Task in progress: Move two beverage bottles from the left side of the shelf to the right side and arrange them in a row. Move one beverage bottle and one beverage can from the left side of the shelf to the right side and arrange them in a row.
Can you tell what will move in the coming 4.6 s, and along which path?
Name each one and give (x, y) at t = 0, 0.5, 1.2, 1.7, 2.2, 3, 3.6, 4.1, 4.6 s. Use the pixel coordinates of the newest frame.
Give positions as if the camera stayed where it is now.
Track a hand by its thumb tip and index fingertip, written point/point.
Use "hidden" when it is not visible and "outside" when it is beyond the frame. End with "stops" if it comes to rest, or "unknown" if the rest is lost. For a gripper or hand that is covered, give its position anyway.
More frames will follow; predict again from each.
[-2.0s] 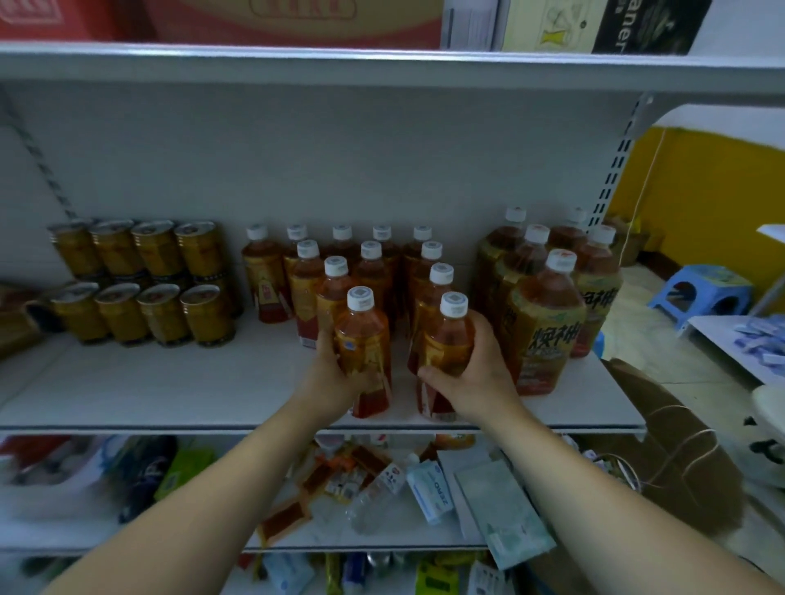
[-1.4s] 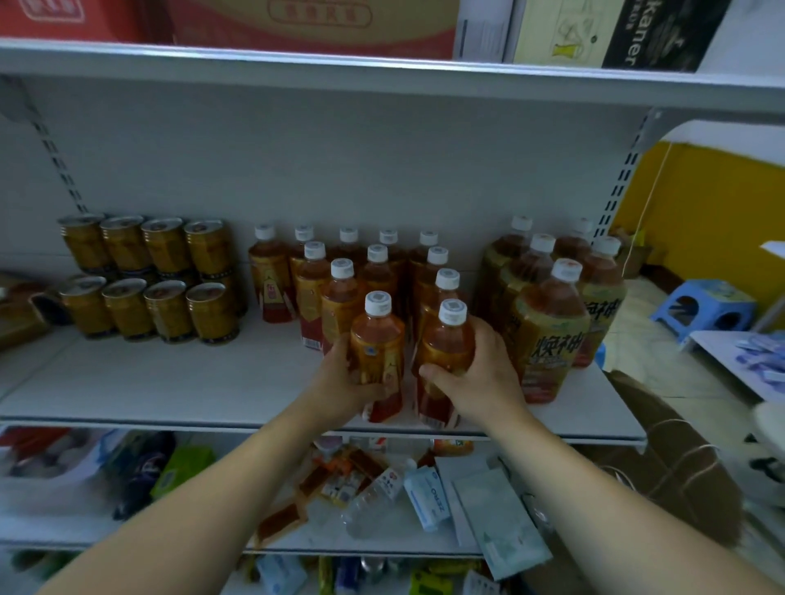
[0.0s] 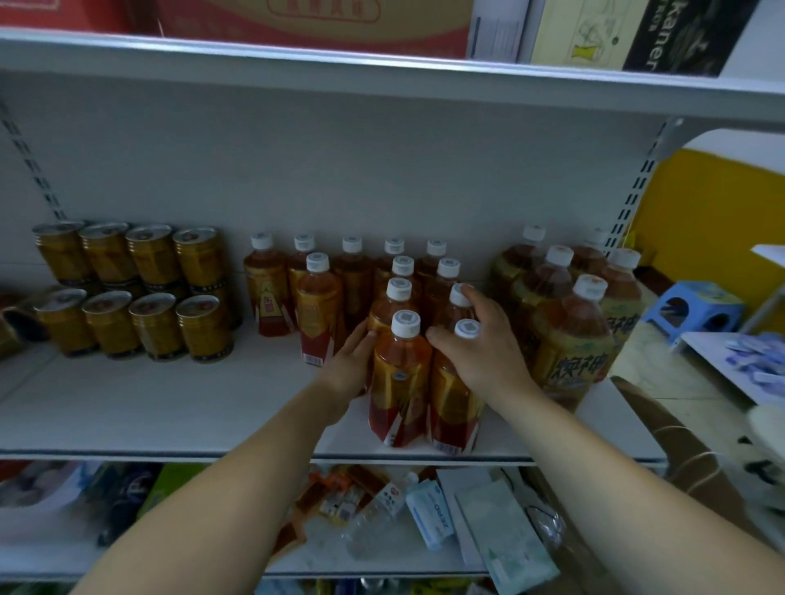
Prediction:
small amber drink bottle with white cap: (390, 321) (399, 318) hidden hidden hidden hidden (401, 336) stops
gold drink can: hidden hidden outside outside outside outside (67, 389) (47, 275) (51, 269)
left hand: (375, 326)/(371, 313) (367, 339)/(405, 344) (299, 372)/(287, 323) outside outside outside outside outside outside
right hand: (430, 325)/(460, 280) (435, 320)/(462, 281) (342, 296)/(371, 257) outside/(10, 286) outside outside (24, 383)/(60, 352) outside/(38, 244) (3, 277)/(65, 242)

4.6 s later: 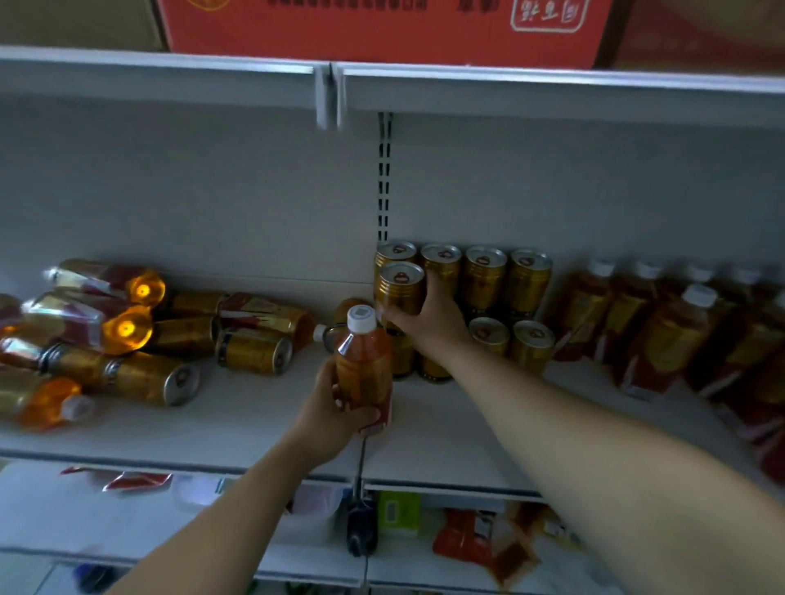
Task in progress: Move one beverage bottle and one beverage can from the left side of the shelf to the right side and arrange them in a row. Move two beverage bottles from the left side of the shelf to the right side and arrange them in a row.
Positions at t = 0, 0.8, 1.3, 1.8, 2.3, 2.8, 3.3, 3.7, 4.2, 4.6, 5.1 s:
small amber drink bottle with white cap: (364, 371) (640, 395) (604, 346) (608, 336) stops
small amber drink bottle with white cap: (31, 400) (31, 400) (31, 400) (31, 400) (31, 400) (31, 400) (27, 400) outside (226, 383) (530, 482) (612, 412)
small amber drink bottle with white cap: (92, 321) (92, 321) (92, 321) (92, 321) (92, 321) (92, 321) (77, 314) (101, 277) (347, 424) outside (749, 464)
left hand: (370, 418)/(355, 366) (650, 440)/(614, 374) (606, 380)/(573, 333) (614, 406)/(570, 353) (281, 464)/(255, 396) (62, 423)/(39, 376) (1, 429)/(29, 351) outside (220, 407)/(227, 369) (548, 518)/(524, 446) (639, 444)/(597, 381)
right hand: (380, 306)/(412, 267) (681, 489)/(684, 442) (691, 495)/(683, 440) (663, 447)/(652, 402) (364, 361)/(385, 325) (159, 347)/(200, 310) (52, 343)/(95, 281) (45, 299)/(103, 275) (280, 417)/(353, 397) outside (722, 459)/outside

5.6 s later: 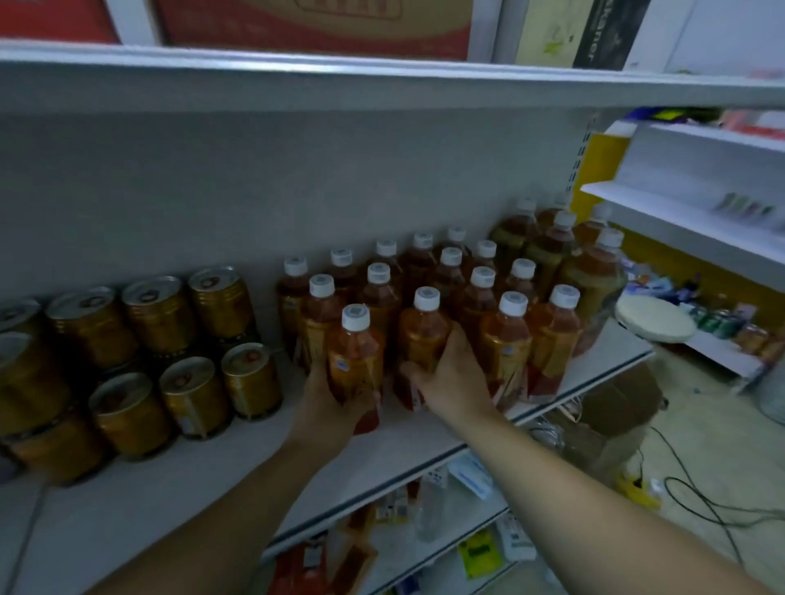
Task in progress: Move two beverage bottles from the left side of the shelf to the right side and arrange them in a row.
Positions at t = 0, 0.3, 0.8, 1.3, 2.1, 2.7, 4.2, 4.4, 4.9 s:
small amber drink bottle with white cap: (378, 309) (378, 309) (378, 309) (378, 309) (393, 300) (400, 301) (411, 292) (410, 291) (402, 293)
small amber drink bottle with white cap: (355, 368) (379, 370) (412, 383) (429, 376) (465, 376) stops
small amber drink bottle with white cap: (422, 347) (421, 339) (421, 339) (421, 339) (421, 339) (421, 339) (418, 325) stops
left hand: (377, 390)/(341, 344) (402, 392)/(369, 349) (442, 407)/(398, 365) (435, 366)/(398, 342) (403, 278)/(396, 253) (409, 272)/(396, 252) (408, 302)/(381, 294) (404, 299)/(410, 305) (394, 313)/(432, 322)
right hand: (401, 364)/(442, 318) (456, 306)/(463, 266) (466, 298)/(462, 278) (475, 296)/(463, 283) (468, 297)/(461, 262) stops

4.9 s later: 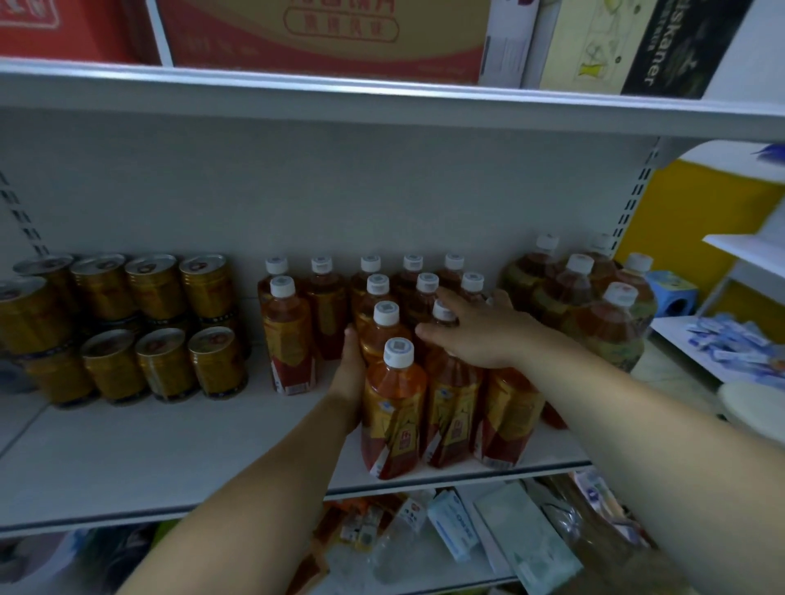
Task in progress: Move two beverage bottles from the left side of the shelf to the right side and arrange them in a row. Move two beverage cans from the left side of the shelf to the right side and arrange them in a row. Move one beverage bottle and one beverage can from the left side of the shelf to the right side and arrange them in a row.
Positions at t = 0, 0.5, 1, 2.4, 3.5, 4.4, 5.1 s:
small amber drink bottle with white cap: (372, 309) (372, 325) (372, 325) (372, 325) (372, 325) (372, 325) hidden
small amber drink bottle with white cap: (380, 342) hidden hidden hidden (342, 358) (342, 358) hidden
gold drink can: hidden outside outside outside (118, 355) (130, 315) (84, 308)
gold drink can: hidden hidden outside outside (112, 353) (131, 308) (134, 304)
left hand: (354, 327)/(395, 346) (315, 357)/(323, 332) outside outside (20, 381)/(35, 316) (86, 322)/(79, 267) outside
right hand: (414, 326)/(435, 284) (352, 307)/(383, 288) outside outside (97, 348)/(153, 299) (113, 314)/(171, 268) outside

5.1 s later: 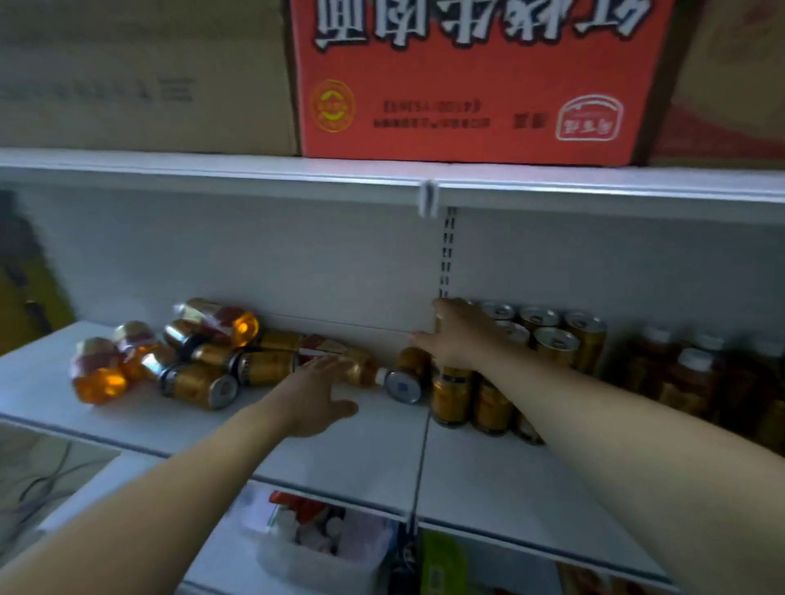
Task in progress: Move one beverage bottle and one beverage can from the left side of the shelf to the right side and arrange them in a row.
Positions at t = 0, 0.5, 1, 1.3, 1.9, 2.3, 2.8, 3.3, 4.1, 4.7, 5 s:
small amber drink bottle with white cap: (98, 369) (98, 369) (99, 365) (96, 361) (121, 364) (124, 378) (213, 384) (185, 383) (317, 374) (490, 429) (487, 424)
gold drink can: (202, 385) (202, 385) (200, 381) (203, 389) (223, 413) (266, 405) (320, 415) (304, 413) (424, 400) (604, 386) (596, 367)
left hand: (358, 401)/(353, 356) (112, 421)/(113, 379) (114, 347)/(80, 346) (102, 360)/(80, 355) (118, 406)/(103, 366) (120, 406)/(114, 385) (213, 413)/(184, 381) (183, 410)/(160, 372) (322, 407)/(313, 362) (503, 470)/(484, 406) (498, 463)/(480, 401)
right hand: (407, 331)/(433, 299) (176, 362)/(216, 329) (175, 401)/(202, 362) (182, 418)/(207, 372) (197, 433)/(228, 381) (234, 414)/(281, 392) (298, 425)/(333, 395) (280, 428)/(313, 395) (393, 384)/(437, 364) (582, 378)/(628, 347) (579, 364)/(620, 335)

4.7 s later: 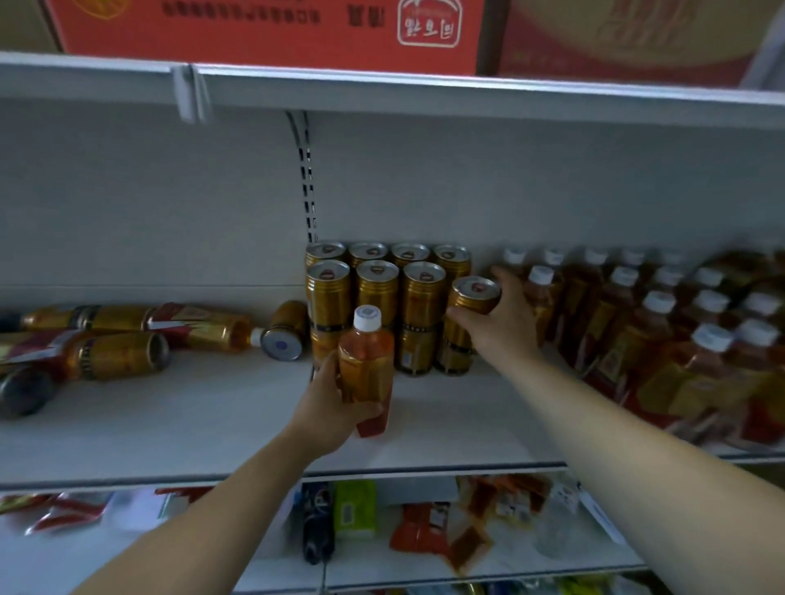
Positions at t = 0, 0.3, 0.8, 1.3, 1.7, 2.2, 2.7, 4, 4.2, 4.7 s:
small amber drink bottle with white cap: (536, 307) (536, 307) (536, 307) (536, 307) (536, 307) (536, 307) (536, 307) (594, 321) stops
small amber drink bottle with white cap: (367, 372) (365, 367) (377, 371) (502, 383) (560, 363) (571, 361) (605, 371) stops
gold drink can: (470, 312) (465, 295) stops
left hand: (380, 409)/(358, 351) (377, 403)/(355, 346) (389, 407)/(368, 351) (514, 423)/(489, 360) (569, 398)/(525, 346) (579, 383)/(550, 336) (577, 349)/(555, 327) (570, 303)/(589, 305) (529, 285)/(501, 262) (535, 300)/(499, 276)
right hand: (447, 308)/(486, 272) (447, 294)/(481, 261) (461, 312)/(490, 267) (640, 321)/(662, 292) (656, 325)/(654, 282) (652, 319)/(651, 283) (658, 318)/(654, 284) (656, 321)/(654, 285) (658, 322)/(643, 279) (656, 323)/(641, 280)

